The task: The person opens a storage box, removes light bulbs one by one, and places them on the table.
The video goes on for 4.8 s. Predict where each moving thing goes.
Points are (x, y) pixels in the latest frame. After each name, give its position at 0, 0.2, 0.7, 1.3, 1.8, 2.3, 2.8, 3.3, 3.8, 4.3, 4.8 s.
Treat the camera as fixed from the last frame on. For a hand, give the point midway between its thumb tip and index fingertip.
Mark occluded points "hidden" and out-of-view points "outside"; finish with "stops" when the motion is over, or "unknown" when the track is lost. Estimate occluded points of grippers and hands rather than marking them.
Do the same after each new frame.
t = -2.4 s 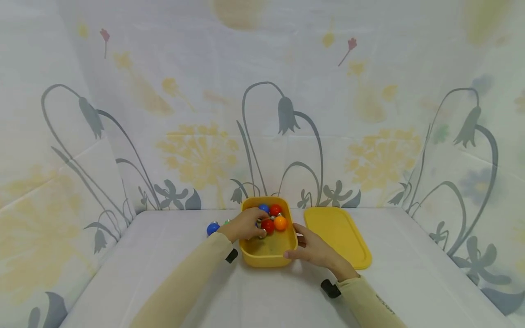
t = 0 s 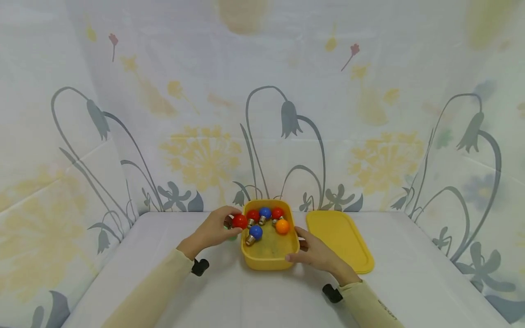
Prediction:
red light bulb: (239, 221) (229, 222) (209, 220) (200, 226) stops
left hand: (245, 221) (235, 222) (216, 220) (207, 225) (209, 226) (207, 225) (206, 220) (233, 218) (259, 223) (266, 225) (268, 230)

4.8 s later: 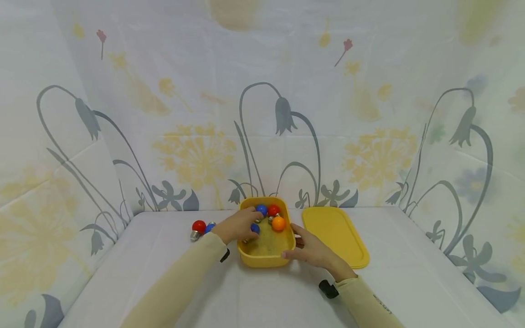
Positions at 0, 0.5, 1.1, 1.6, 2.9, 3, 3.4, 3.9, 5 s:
blue light bulb: (254, 229) (259, 234) (260, 234) (255, 222) (186, 217) (185, 220) (183, 226) stops
left hand: (264, 227) (267, 235) (267, 236) (263, 224) (194, 216) (193, 218) (191, 223) (192, 225) (186, 226)

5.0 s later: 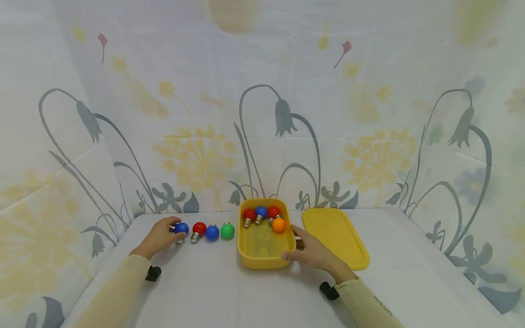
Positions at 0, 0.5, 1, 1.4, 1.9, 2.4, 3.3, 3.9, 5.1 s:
left hand: (187, 228) (183, 229) (182, 229) (178, 230) (176, 228) (202, 214) (263, 210) (278, 211) (285, 226)

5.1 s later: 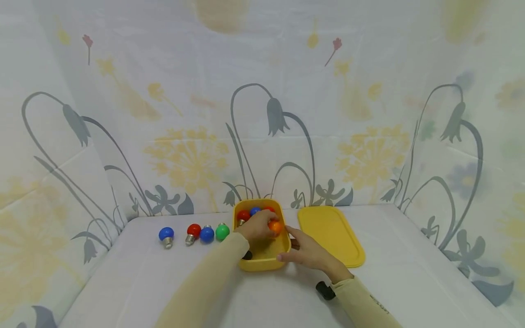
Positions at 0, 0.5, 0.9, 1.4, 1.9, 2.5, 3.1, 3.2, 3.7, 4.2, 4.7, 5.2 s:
orange light bulb: (276, 228) (276, 231) (276, 232) (276, 231) (274, 220) (239, 220) (212, 242) (212, 243) (215, 252) (217, 253) (217, 254) (224, 253)
left hand: (280, 226) (281, 229) (281, 230) (282, 231) (278, 221) (246, 221) (219, 240) (219, 243) (220, 250) (224, 251) (222, 248) (224, 233)

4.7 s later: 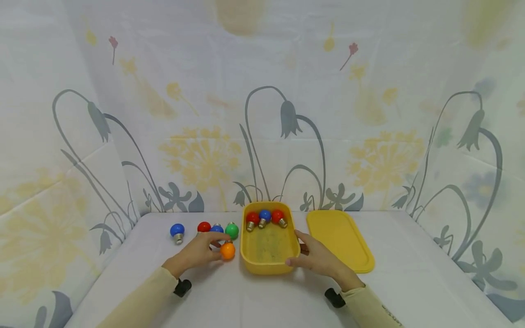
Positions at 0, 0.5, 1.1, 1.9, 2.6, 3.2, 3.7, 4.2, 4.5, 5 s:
red light bulb: (278, 217) (278, 217) (278, 217) (278, 217) (279, 215) (283, 223) (284, 227) (284, 226) (281, 218) (267, 217)
left hand: (231, 246) (234, 231) (262, 215) (279, 211) (287, 217) (289, 225) (289, 227) (289, 227) (286, 218) (273, 216)

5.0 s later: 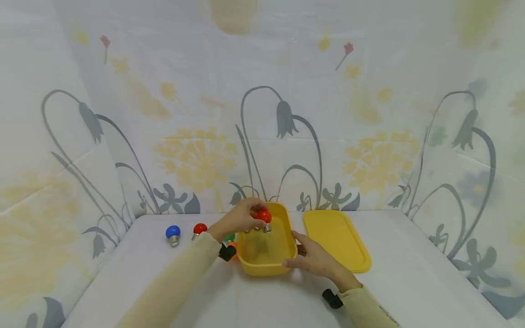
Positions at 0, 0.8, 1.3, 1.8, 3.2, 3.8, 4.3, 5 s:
red light bulb: (264, 218) (224, 230) (214, 242) (213, 246) (215, 247) hidden hidden hidden
blue light bulb: (262, 217) (262, 217) (262, 217) (262, 217) (262, 217) (262, 217) (262, 218) (265, 227)
left hand: (269, 217) (229, 230) (219, 242) (219, 244) (244, 222) (265, 216) (267, 217) (269, 229)

